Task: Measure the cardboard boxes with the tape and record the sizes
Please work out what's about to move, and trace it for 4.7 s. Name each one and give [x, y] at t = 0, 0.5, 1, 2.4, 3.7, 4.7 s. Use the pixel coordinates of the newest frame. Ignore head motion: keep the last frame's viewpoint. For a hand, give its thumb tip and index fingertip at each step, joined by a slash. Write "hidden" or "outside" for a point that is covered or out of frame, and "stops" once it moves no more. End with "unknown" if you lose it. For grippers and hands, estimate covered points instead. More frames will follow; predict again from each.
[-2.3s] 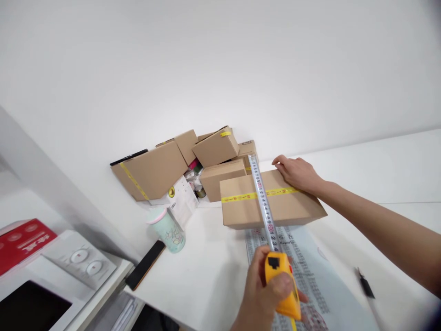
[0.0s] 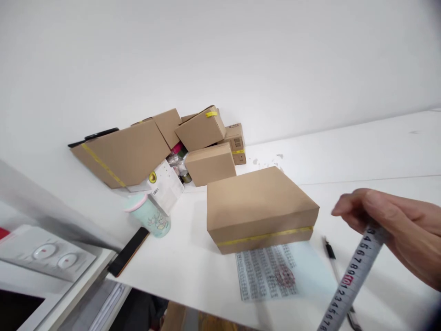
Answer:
black and clear pen: [339, 280] [339, 280] hidden [320, 250] [323, 251] [327, 252]

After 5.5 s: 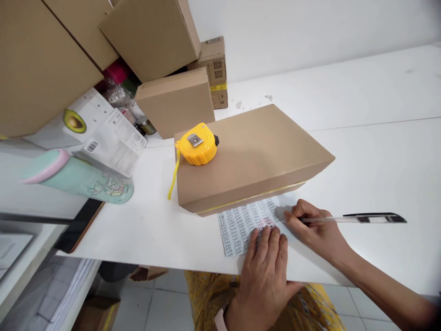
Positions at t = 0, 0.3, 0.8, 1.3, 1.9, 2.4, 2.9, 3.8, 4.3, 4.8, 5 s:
yellow tape measure: [198, 145] [198, 145] [198, 145] [198, 145] [198, 145] [196, 141] [247, 189] [150, 162] [155, 160] [232, 272] [281, 259]
black and clear pen: [348, 219] [349, 220] [349, 219] [350, 220] [333, 238] [318, 226] stops
left hand: [310, 280]/[284, 237] [309, 279]/[284, 237] [309, 279]/[284, 237] [312, 283]/[284, 237] [287, 270]/[274, 235] [215, 151]/[186, 116] [272, 181]/[239, 151] [129, 142]/[144, 158] [136, 141]/[151, 156] outside/[245, 244] [315, 317]/[289, 246]
right hand: [283, 212]/[301, 225] [284, 211]/[300, 224] [284, 210]/[300, 223] [284, 211]/[301, 223] [318, 206]/[306, 199] [321, 200]/[311, 190] [371, 183]/[292, 208] [292, 117]/[287, 138] [291, 119]/[280, 143] [286, 67]/[295, 100] [236, 92]/[258, 108]

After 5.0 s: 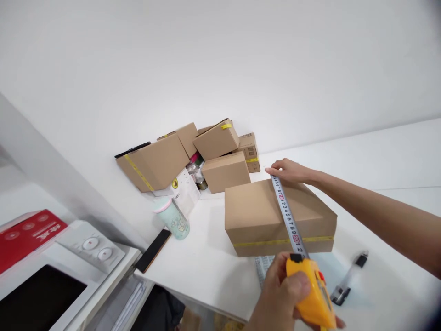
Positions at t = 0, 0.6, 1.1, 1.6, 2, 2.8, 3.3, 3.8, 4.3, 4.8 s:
yellow tape measure: [310, 291] [328, 286] [241, 291] [221, 232] [265, 262] [311, 287] [316, 286] [311, 293] outside outside
cardboard box with yellow tape stripe: [278, 217] [278, 217] [278, 217] [278, 207] [271, 190] [272, 193] [272, 196] [271, 196] [266, 214] [265, 196]
left hand: [303, 277]/[306, 267] [308, 259]/[324, 262] [248, 288]/[230, 253] [222, 225]/[219, 217] [268, 257]/[257, 233] [319, 284]/[300, 255] [335, 292]/[303, 255] [323, 298]/[290, 255] outside/[278, 287] outside/[280, 289]
right hand: [263, 170]/[279, 178] [261, 180]/[277, 180] [318, 162]/[311, 175] [301, 175]/[299, 175] [283, 158]/[280, 165] [286, 165]/[266, 166] [287, 165]/[267, 166] [278, 170]/[270, 163] [292, 218]/[290, 203] [314, 173]/[295, 177]

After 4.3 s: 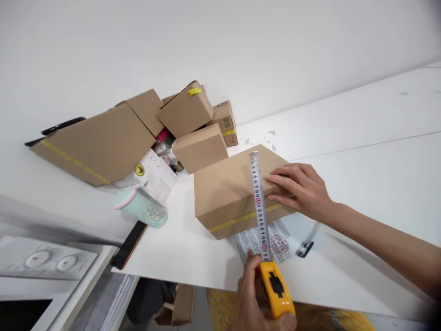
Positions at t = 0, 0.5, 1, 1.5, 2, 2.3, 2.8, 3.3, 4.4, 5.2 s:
yellow tape measure: [276, 290] [276, 290] [278, 295] [214, 188] [215, 165] stops
cardboard box with yellow tape stripe: [243, 191] [241, 171] stops
black and clear pen: [309, 238] [309, 238] [309, 238] [309, 238] [326, 234] [330, 220] [310, 213] [312, 219] stops
left hand: [289, 319]/[256, 256] [289, 325]/[258, 256] outside/[246, 249] [229, 198]/[208, 171] [238, 190]/[234, 175] [327, 300]/[299, 255] [339, 312]/[298, 255] [338, 307]/[298, 254] stops
right hand: [268, 193]/[266, 177] [291, 139]/[271, 147] [288, 189]/[281, 190] [334, 216]/[310, 211] [331, 219]/[332, 226] [294, 229]/[297, 231] [284, 226]/[295, 233] [286, 230]/[299, 242] stops

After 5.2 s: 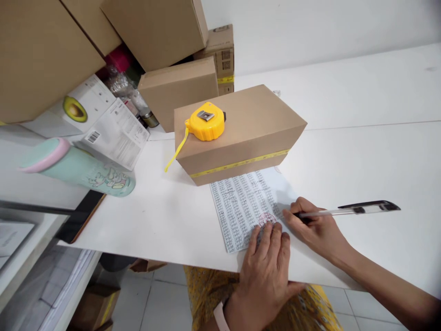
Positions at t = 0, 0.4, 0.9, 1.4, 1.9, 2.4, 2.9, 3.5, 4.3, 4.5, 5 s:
yellow tape measure: [207, 121] [207, 121] [207, 121] [207, 121] [207, 121] [207, 121] [207, 121] [207, 121] [209, 120] [227, 123] [282, 178]
black and clear pen: [343, 211] [341, 211] [341, 210] [343, 212] [346, 209] [347, 208] [345, 209] [336, 227] [282, 208] stops
left hand: [317, 286]/[286, 235] [317, 285]/[286, 235] [316, 284]/[286, 235] [317, 286]/[286, 235] [317, 287]/[287, 236] [316, 287]/[286, 235] [316, 285]/[286, 234] [313, 284]/[286, 236] [226, 128]/[195, 93] [255, 128]/[219, 102] [352, 168]/[279, 144]
right hand: [281, 210]/[293, 223] [281, 211]/[294, 223] [282, 210]/[296, 223] [283, 209]/[296, 222] [285, 209]/[296, 221] [286, 209]/[297, 220] [286, 209]/[298, 220] [306, 197]/[300, 193] [318, 192]/[306, 179] [338, 194]/[321, 182] [342, 141]/[292, 176]

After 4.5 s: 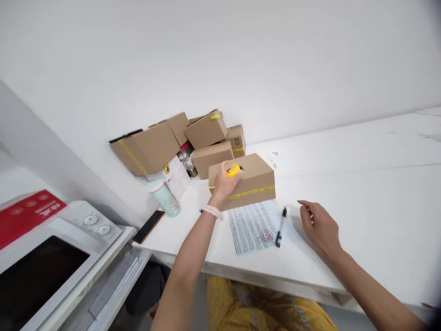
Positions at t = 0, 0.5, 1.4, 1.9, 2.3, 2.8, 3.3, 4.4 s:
yellow tape measure: [234, 171] [255, 193] [189, 184] [195, 187] [200, 190] [247, 217] [254, 199] [209, 216]
left hand: [242, 172]/[230, 163] [259, 180]/[252, 178] [192, 174]/[193, 176] unknown
right hand: [301, 208]/[296, 204] [270, 175]/[262, 192] [259, 159]/[262, 167] [258, 160]/[261, 169] [255, 156]/[263, 163] [244, 144]/[243, 154] unknown

